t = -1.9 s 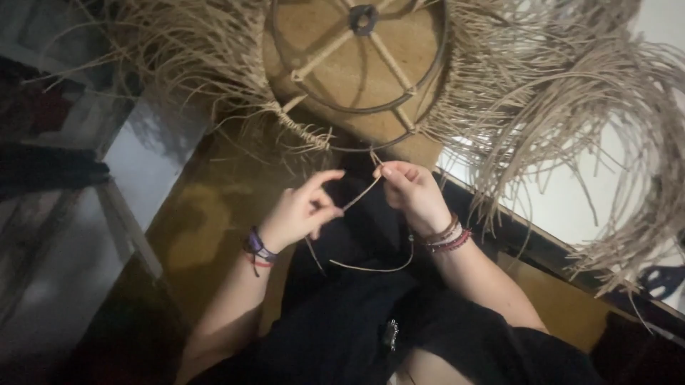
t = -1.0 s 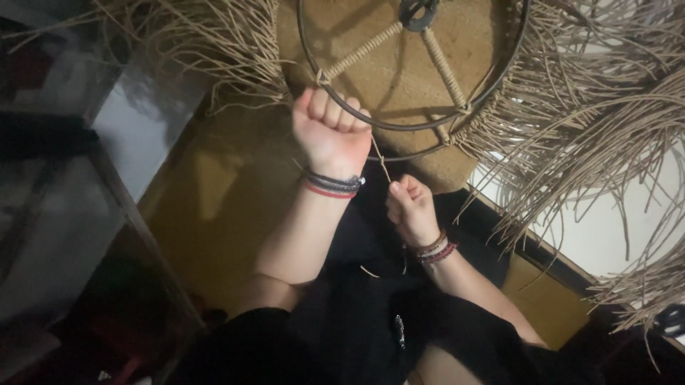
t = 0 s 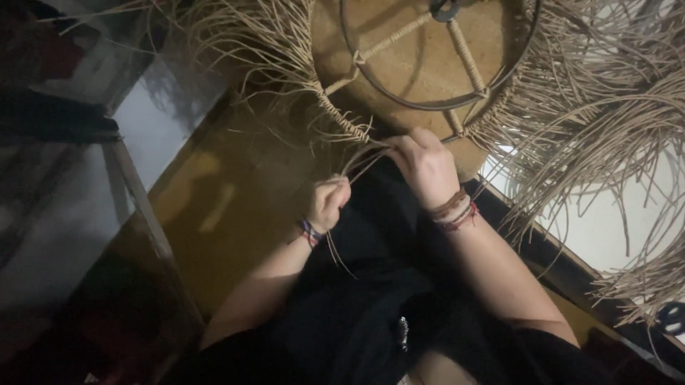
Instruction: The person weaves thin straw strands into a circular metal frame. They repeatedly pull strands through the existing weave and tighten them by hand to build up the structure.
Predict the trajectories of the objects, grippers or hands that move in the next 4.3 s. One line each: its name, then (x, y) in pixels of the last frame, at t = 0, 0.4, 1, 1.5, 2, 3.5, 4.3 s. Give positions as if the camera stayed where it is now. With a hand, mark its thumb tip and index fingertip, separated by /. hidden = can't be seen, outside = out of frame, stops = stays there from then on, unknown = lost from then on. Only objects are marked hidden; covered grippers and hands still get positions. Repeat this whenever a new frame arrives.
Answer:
thin straw strand: (359, 163) (317, 173) hidden hidden hidden hidden hidden
thin straw strand: hidden hidden hidden (509, 119) (528, 119) (545, 204) (486, 178)
left hand: (347, 183)/(342, 205) (329, 156)/(335, 156) (388, 169)/(406, 161) (491, 138)/(488, 137) (517, 131)/(507, 140) (532, 139)/(548, 147) (469, 36)/(491, 57)
right hand: (386, 151)/(393, 144) (371, 145)/(406, 152) (554, 114)/(541, 106) (554, 163)/(553, 154) (551, 192)/(558, 178) (549, 179)/(547, 174) (562, 271)/(551, 275)

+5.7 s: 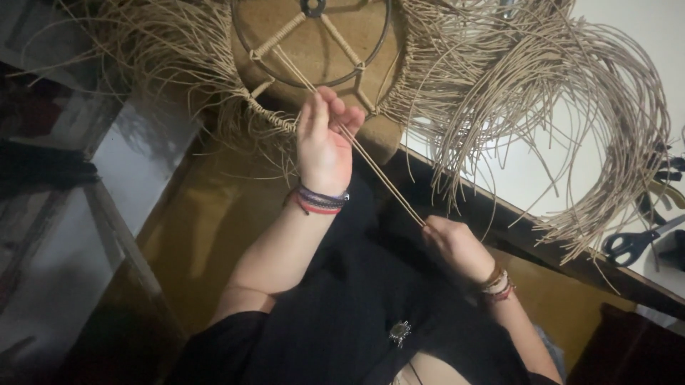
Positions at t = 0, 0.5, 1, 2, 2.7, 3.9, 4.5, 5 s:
thin straw strand: (412, 214) (405, 220) (335, 156) (349, 173) (344, 167) (342, 175) (329, 159) (294, 177)
left hand: (316, 96)/(330, 92) (267, 175)/(291, 172) (350, 172)/(330, 138) (334, 138)/(330, 125) (334, 171)/(351, 166) (322, 188)/(350, 190) (302, 172)/(315, 198) (274, 179)/(281, 204)
right hand: (425, 230)/(426, 239) (414, 215)/(407, 214) (339, 152)/(345, 153) (360, 179)/(358, 176) (355, 178)/(349, 181) (341, 207)/(335, 213) (353, 173)/(355, 156) (326, 160)/(351, 160)

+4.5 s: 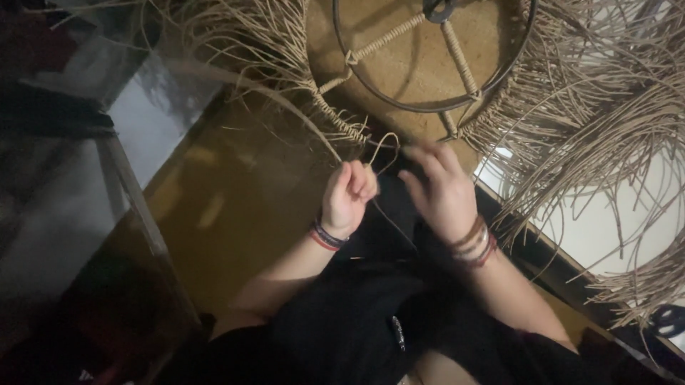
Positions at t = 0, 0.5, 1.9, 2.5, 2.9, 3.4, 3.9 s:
thin straw strand: (377, 152) (327, 160) hidden hidden hidden hidden hidden
thin straw strand: hidden hidden (442, 220) (437, 205) (442, 188) (435, 191) (412, 203)
left hand: (345, 161)/(353, 192) (304, 157)/(307, 186) (351, 139)/(354, 157) (425, 168)/(436, 158) (447, 186)/(458, 182) (376, 128)/(395, 127) (324, 107)/(336, 97)
right hand: (400, 172)/(407, 154) (368, 150)/(394, 153) (531, 208)/(513, 221) (443, 211)/(428, 212) (443, 203)/(430, 211) (451, 202)/(431, 208) (419, 214)/(417, 221)

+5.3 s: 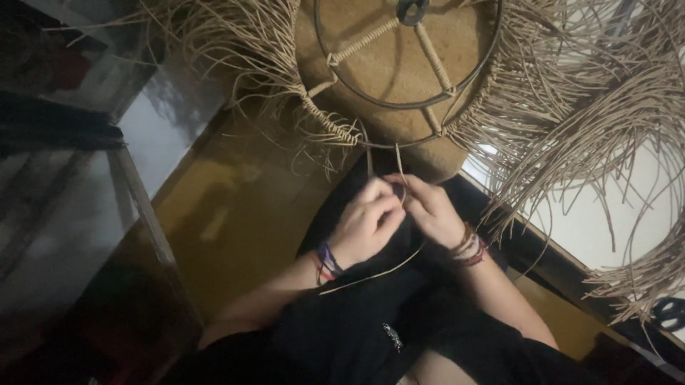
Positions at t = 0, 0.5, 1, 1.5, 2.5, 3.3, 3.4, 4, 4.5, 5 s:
thin straw strand: (401, 176) (395, 168) (384, 170) (383, 170) (383, 160) (318, 172) (320, 172) hidden hidden hidden
left hand: (404, 211)/(399, 216) (402, 141)/(396, 126) (341, 180)/(354, 172) (358, 135)/(363, 170) (332, 123)/(346, 146) (320, 160)/(320, 185) (315, 155)/(329, 174) (406, 175)/(405, 197) (498, 199)/(493, 218) (500, 168)/(507, 181)
right hand: (402, 193)/(386, 173) (410, 171)/(404, 166) (395, 172)/(386, 175) (394, 174)/(392, 172) (384, 189)/(378, 201) (366, 151)/(386, 153) (367, 151)/(387, 153) (560, 152)/(556, 144) (605, 113)/(590, 113) (616, 110)/(603, 108)

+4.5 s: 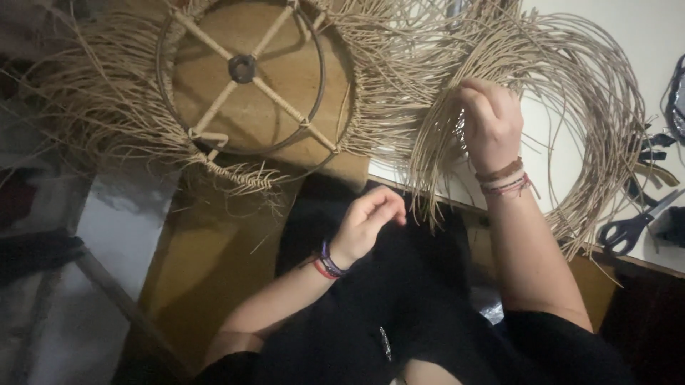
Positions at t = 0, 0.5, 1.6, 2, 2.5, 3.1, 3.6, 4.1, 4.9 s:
thin straw strand: hidden (465, 91) (365, 187) (416, 229) (407, 229) (387, 225) (357, 192) (339, 181) (317, 201)
left hand: (401, 200)/(406, 217) (395, 171)/(408, 179) (292, 88)/(309, 101) (352, 158)/(373, 150) (316, 147)/(333, 147) (242, 143)/(259, 135) (304, 212)/(307, 185) (324, 188)/(329, 192) (257, 154)/(284, 146)
right hand: (466, 92)/(456, 95) (471, 88)/(461, 89) (483, 218)/(477, 220) (424, 231)/(421, 230) (424, 228)/(417, 235) (411, 232)/(411, 239) (367, 199)/(353, 193) (322, 190)/(329, 165) (326, 202)/(325, 202)

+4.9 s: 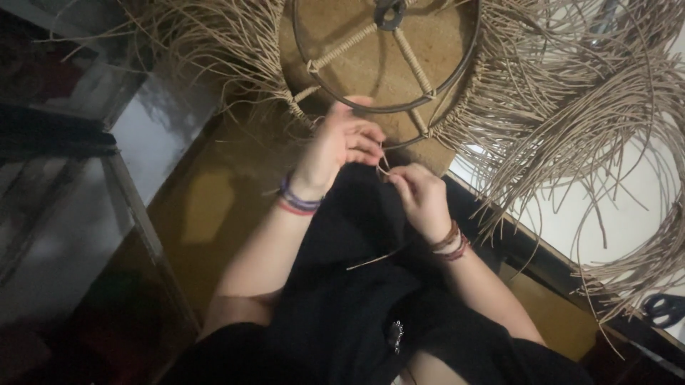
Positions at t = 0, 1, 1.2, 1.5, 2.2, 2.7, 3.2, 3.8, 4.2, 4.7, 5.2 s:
thin straw strand: (385, 170) (377, 164) (377, 165) (373, 164) (323, 164) hidden hidden hidden hidden hidden hidden
thin straw strand: hidden hidden hidden hidden hidden hidden hidden (614, 122) (512, 226) (473, 247) (477, 235)
left hand: (349, 101)/(372, 103) (318, 105)/(323, 139) (314, 100)/(316, 133) (305, 126)/(322, 156) (300, 168)/(304, 191) (332, 167)/(339, 197) (455, 187)/(445, 208) (494, 180)/(514, 185) (512, 129)/(516, 154) (451, 137)/(473, 133) (373, 100)/(399, 101)
right hand: (391, 174)/(388, 174) (388, 178)/(397, 192) (387, 181)/(396, 194) (377, 184)/(381, 196) (362, 150)/(378, 146) (410, 167)/(412, 150) (601, 103)/(598, 95) (650, 131)/(649, 124) (579, 204)/(560, 201) (493, 228)/(484, 230) (512, 243)/(505, 247)

